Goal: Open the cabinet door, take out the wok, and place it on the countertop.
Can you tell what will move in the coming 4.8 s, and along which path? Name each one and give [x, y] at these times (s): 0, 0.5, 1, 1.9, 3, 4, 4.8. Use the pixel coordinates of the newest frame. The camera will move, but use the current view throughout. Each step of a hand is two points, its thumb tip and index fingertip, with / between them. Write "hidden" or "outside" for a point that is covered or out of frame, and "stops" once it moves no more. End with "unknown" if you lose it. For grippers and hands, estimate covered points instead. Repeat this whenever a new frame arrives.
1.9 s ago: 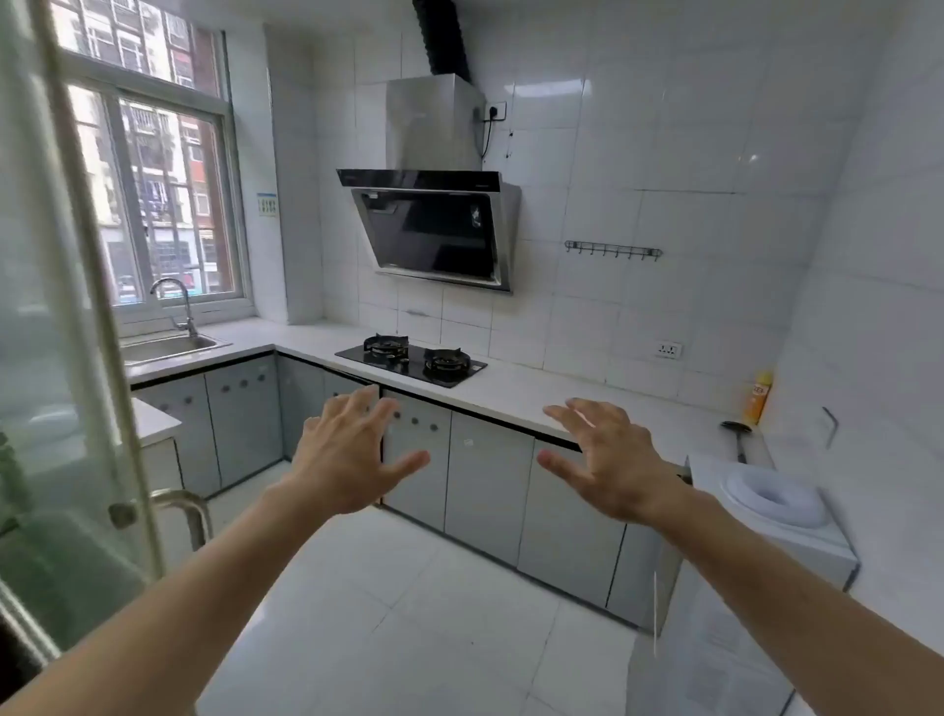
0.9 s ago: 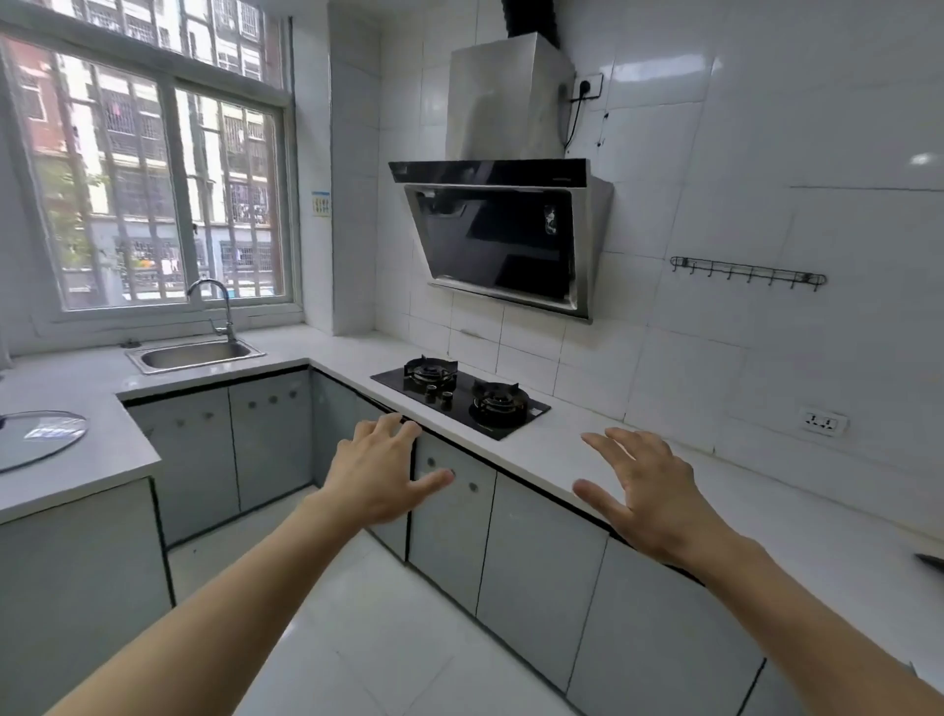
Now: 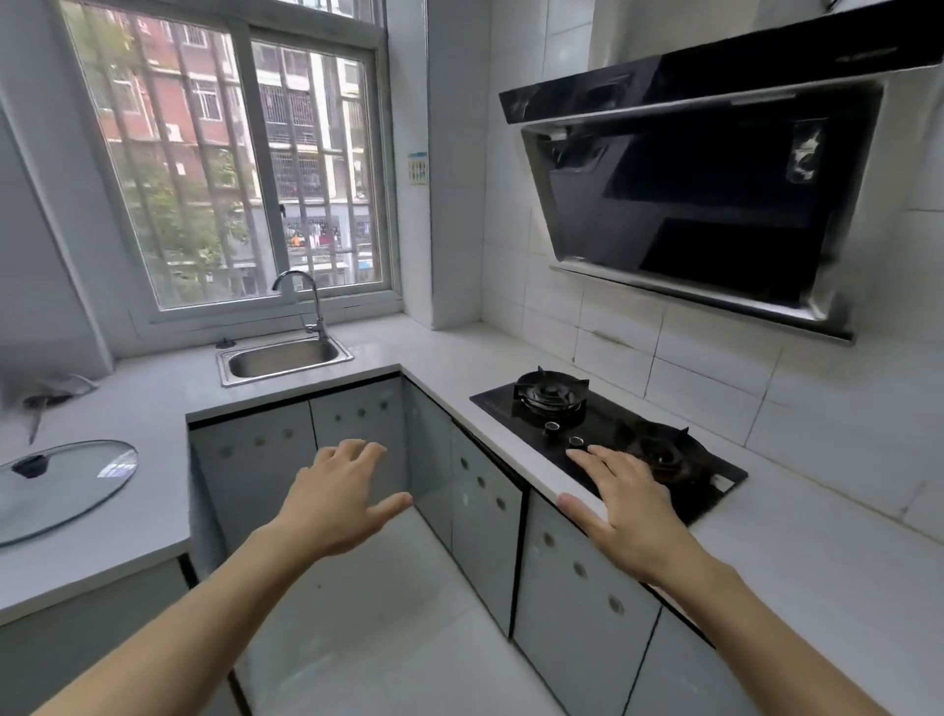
grey cabinet door: [429, 461] [429, 461] [429, 461] [429, 461] [429, 461] [429, 461] [414, 437]
left hand: [411, 492]/[386, 446] [372, 408]/[353, 389] [359, 373]/[347, 362] [407, 335]/[402, 331] [416, 377]/[425, 389] [421, 386]/[435, 400] [408, 402]/[402, 400]
right hand: [564, 494]/[572, 444] [461, 398]/[470, 376] [411, 365]/[420, 350] [429, 324]/[440, 326] [440, 391]/[445, 381] [448, 402]/[447, 389] [426, 397]/[437, 385]

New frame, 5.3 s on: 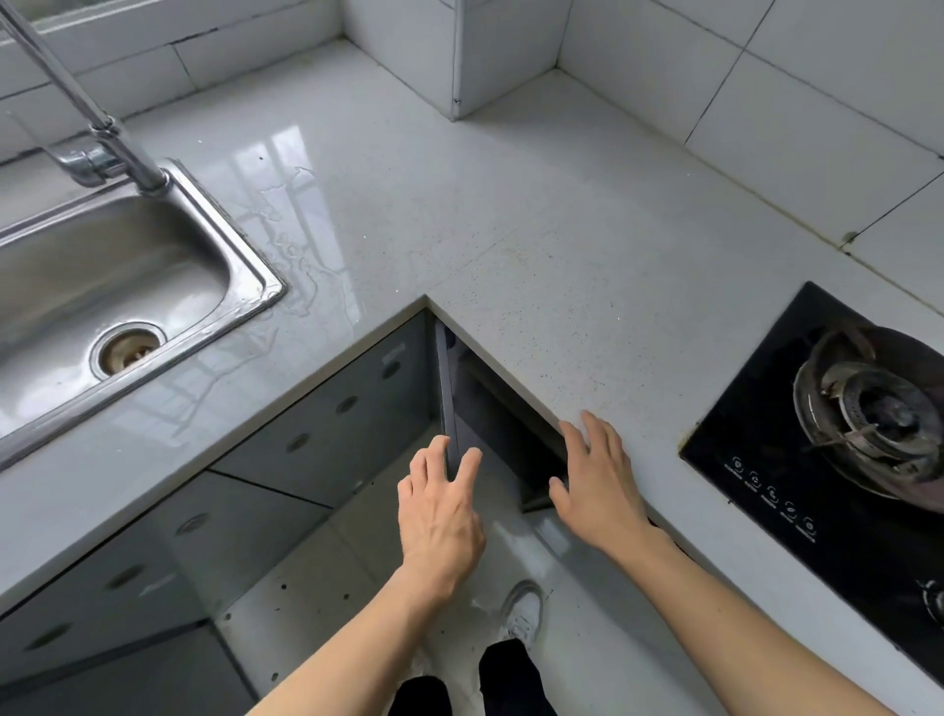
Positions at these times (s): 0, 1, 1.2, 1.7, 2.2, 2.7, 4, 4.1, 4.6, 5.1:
grey cabinet door: [445, 410] [381, 417] [371, 418] [370, 420] [379, 360] stops
black wok with long handle: hidden hidden hidden hidden hidden hidden [572, 361] [572, 361] [572, 361] [549, 393]
left hand: [460, 521]/[468, 462] [295, 525]/[303, 468] [293, 531]/[297, 484] [299, 531]/[291, 480] [373, 493]/[372, 425] [460, 548]/[462, 483] [515, 450]/[521, 426] [517, 442]/[525, 421] [515, 444]/[521, 423] [503, 447]/[514, 425]
right hand: [554, 475]/[569, 418] [525, 468]/[539, 410] [525, 466]/[539, 408] [527, 469]/[542, 407] [573, 513]/[593, 448] [617, 569]/[643, 513] [521, 462]/[547, 438] [536, 446]/[569, 426] [555, 462]/[573, 423] [528, 523]/[552, 475]

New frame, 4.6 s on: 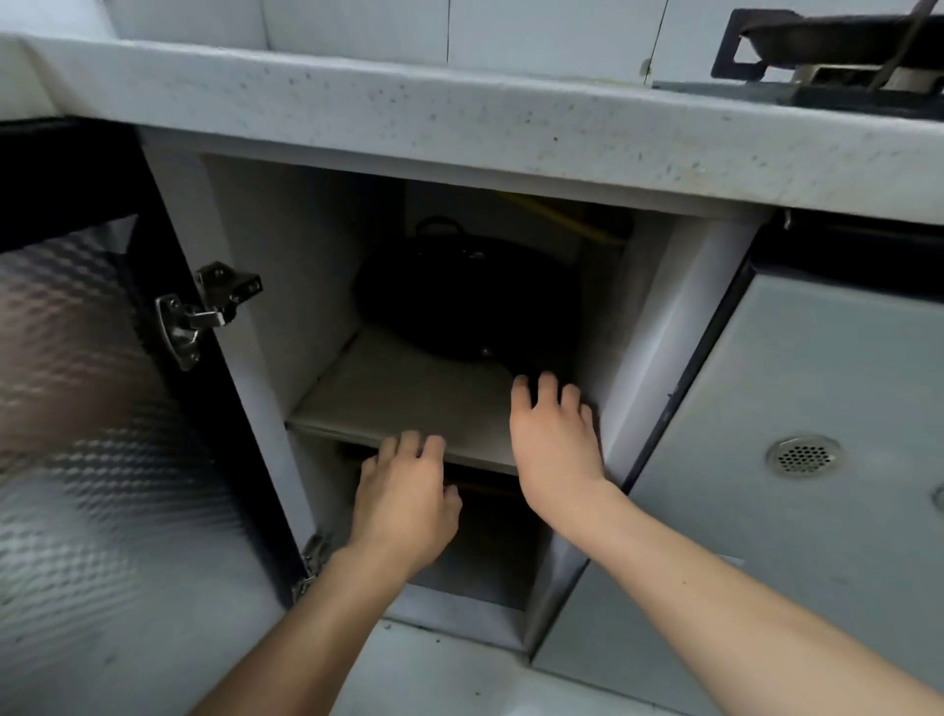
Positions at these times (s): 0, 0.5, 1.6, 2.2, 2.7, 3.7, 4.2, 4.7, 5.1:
black wok with long handle: [466, 298] [462, 327] [447, 370] [439, 403] [420, 419] hidden hidden hidden outside
left hand: [455, 480]/[443, 440] [436, 484]/[434, 426] [391, 468]/[410, 452] [361, 508]/[381, 500] [326, 608]/[367, 575] unknown
right hand: [540, 463]/[526, 371] [583, 601]/[556, 467] [654, 599]/[594, 518] [718, 696]/[623, 591] outside/[753, 602] unknown

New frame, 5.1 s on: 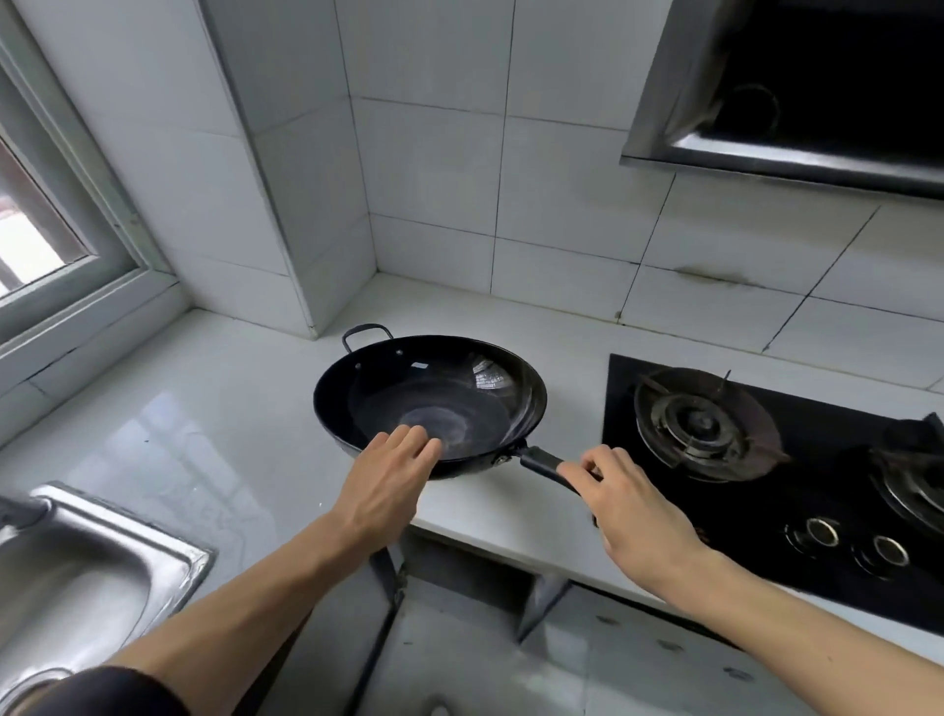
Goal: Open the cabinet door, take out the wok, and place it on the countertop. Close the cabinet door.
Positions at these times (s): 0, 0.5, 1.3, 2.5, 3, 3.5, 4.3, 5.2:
grey cabinet door: [332, 642] [332, 642] [332, 642] [332, 642] [323, 636] [326, 629] [365, 603] [446, 591]
black wok with long handle: [431, 404] [450, 372] [445, 379] stops
left hand: [389, 486]/[424, 465] [416, 439]/[446, 424] [421, 481]/[444, 461] outside outside/[255, 708] outside/[261, 687] outside/[335, 690] [444, 601]/[479, 613]
right hand: [625, 521]/[566, 472] [617, 486]/[566, 436] [591, 513]/[554, 469] [483, 613]/[462, 575] [427, 651]/[405, 612] [425, 671]/[406, 634] [467, 648]/[451, 607] [563, 602]/[555, 554]

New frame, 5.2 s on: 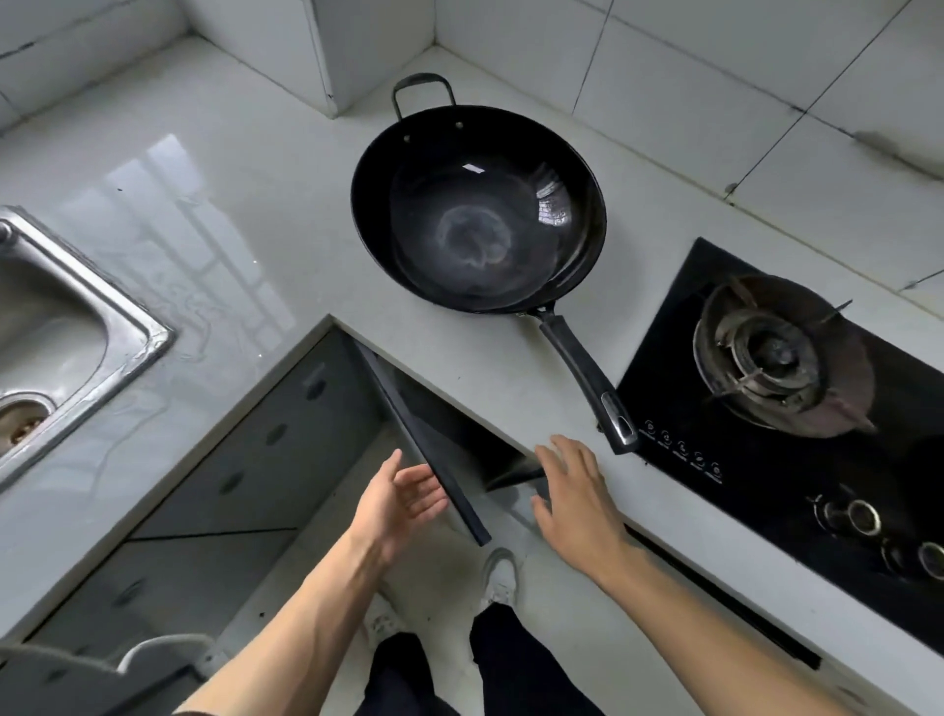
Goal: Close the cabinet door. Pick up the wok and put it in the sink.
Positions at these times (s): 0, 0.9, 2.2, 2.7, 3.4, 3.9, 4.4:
grey cabinet door: [420, 438] [435, 423] stops
left hand: [406, 453]/[441, 475] [426, 416]/[484, 431] [389, 361]/[392, 352] [398, 294]/[395, 284] [373, 234]/[395, 210] [362, 247]/[358, 225] [354, 238]/[354, 225]
right hand: [532, 495]/[540, 446] [541, 504]/[560, 435] [490, 435]/[503, 383] [542, 356]/[554, 307] [598, 363]/[576, 315] [591, 348]/[579, 310] [596, 338]/[582, 303]

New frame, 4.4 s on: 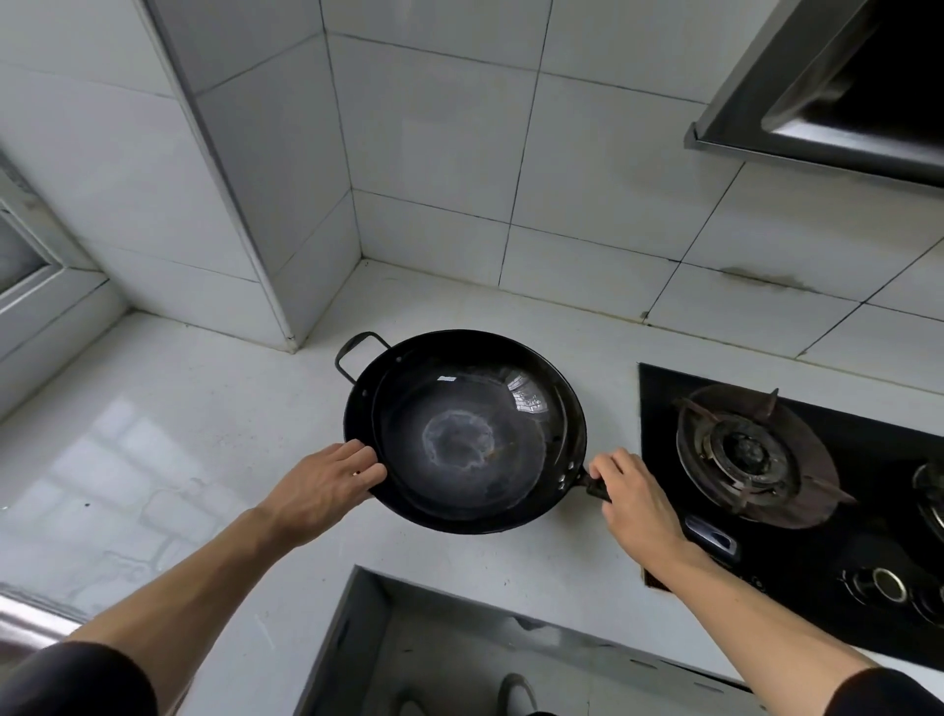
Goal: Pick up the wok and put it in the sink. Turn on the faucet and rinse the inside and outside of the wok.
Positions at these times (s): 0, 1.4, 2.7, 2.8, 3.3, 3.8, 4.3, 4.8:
black wok with long handle: [465, 430] outside outside outside outside outside outside outside
left hand: [373, 495]/[373, 485] outside outside outside outside outside outside outside
right hand: [619, 509]/[598, 485] [436, 591]/[404, 619] outside outside outside outside outside outside

